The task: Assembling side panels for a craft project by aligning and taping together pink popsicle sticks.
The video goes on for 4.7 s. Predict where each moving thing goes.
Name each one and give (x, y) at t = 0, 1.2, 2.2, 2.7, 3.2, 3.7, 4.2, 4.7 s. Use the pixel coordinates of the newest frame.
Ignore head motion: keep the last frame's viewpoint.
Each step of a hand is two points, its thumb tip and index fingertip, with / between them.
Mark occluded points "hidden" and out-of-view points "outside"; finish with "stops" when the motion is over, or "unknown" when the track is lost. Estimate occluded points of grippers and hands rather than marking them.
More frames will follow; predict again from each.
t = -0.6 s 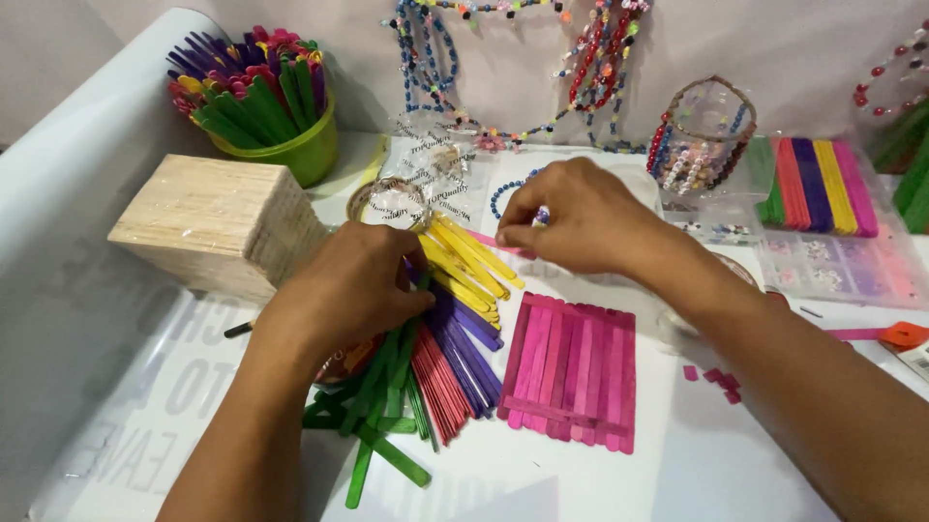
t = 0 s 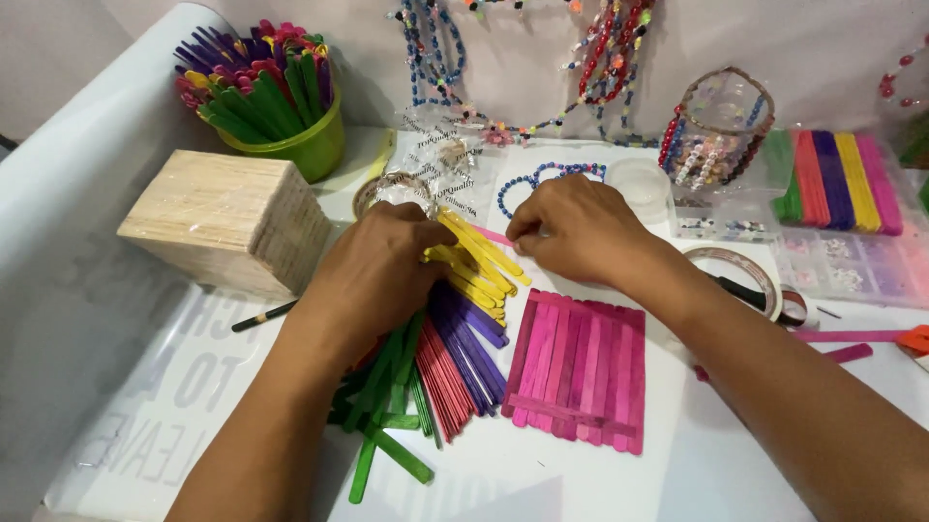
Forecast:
pink popsicle stick: (501, 241) (532, 222) (686, 222) (751, 220) (873, 251) (838, 275) (774, 385) (737, 386)
yellow popsicle stick: (486, 248) (486, 248) (566, 338) (579, 320) (513, 273) (525, 279) (523, 287) (515, 287)
bunch of yellow popsicle sticks: (464, 270) (467, 280) (502, 290) (528, 297) (528, 297) (504, 285) (495, 291) (467, 281)
left hand: (435, 267)/(451, 241) (453, 255)/(452, 241) (507, 276)/(539, 283) (532, 276)/(536, 285) (459, 256)/(473, 252) (493, 276)/(511, 267) (479, 267)/(510, 266) (435, 266)/(468, 238)
right hand: (528, 241)/(511, 242) (583, 224)/(575, 222) (730, 258)/(728, 255) (781, 251)/(768, 245) (911, 278)/(912, 270) (892, 306)/(888, 307) (838, 376)/(839, 390) (527, 276)/(529, 234)

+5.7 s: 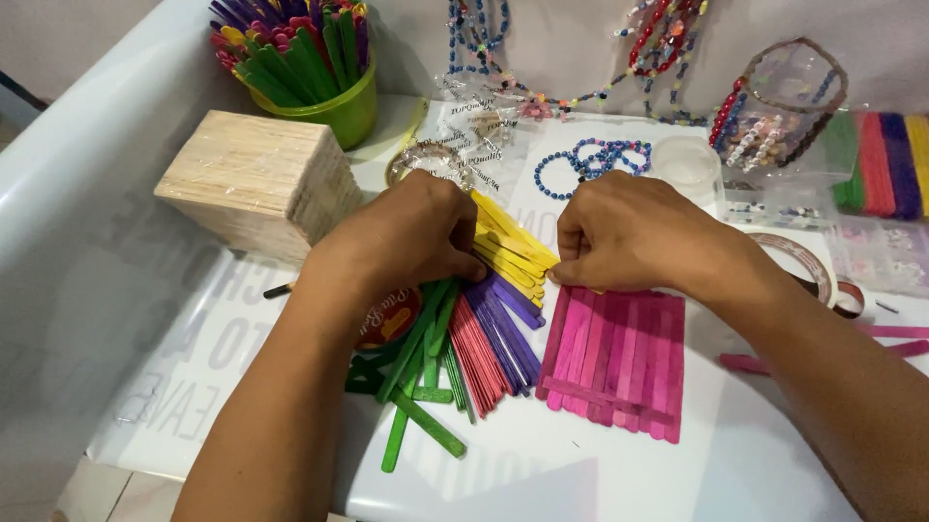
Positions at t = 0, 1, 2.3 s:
bunch of yellow popsicle sticks: (505, 255) (477, 218) (477, 218)
left hand: (472, 281)/(458, 259) (402, 316)/(415, 269) (433, 511)/(472, 386)
right hand: (560, 278)/(581, 274) (508, 285)/(457, 277) (489, 376)/(494, 369)

